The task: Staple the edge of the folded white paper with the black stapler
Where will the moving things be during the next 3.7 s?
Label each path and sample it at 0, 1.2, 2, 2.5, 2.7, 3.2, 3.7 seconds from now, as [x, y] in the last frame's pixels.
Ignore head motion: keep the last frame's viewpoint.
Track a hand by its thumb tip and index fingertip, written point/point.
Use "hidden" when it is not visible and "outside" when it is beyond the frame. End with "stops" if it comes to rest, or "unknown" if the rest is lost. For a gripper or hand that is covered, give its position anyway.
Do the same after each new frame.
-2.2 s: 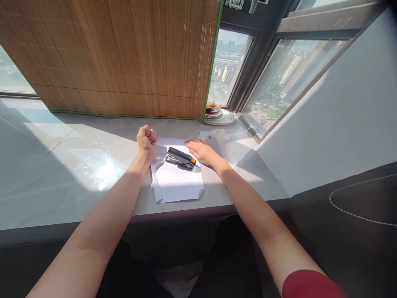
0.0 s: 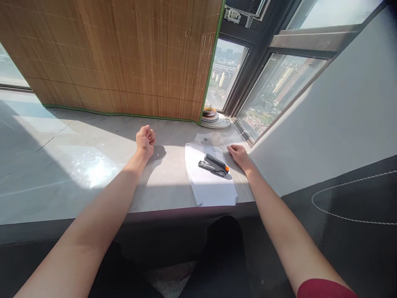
folded white paper: [210, 175] [211, 176] [133, 179] [116, 179] stops
black stapler with orange tip: [214, 165] [214, 165] [138, 166] [118, 166] stops
left hand: [149, 123]/[143, 135] [65, 159]/[50, 157] [62, 159]/[51, 157] [65, 159]/[52, 157] [63, 159]/[50, 157] [61, 158]/[46, 159] [97, 160]/[98, 153]
right hand: [228, 148]/[234, 154] [206, 146]/[206, 140] [131, 146]/[138, 136] [131, 139]/[134, 137] [183, 141]/[193, 146] [220, 136]/[226, 145] [218, 137]/[225, 144]

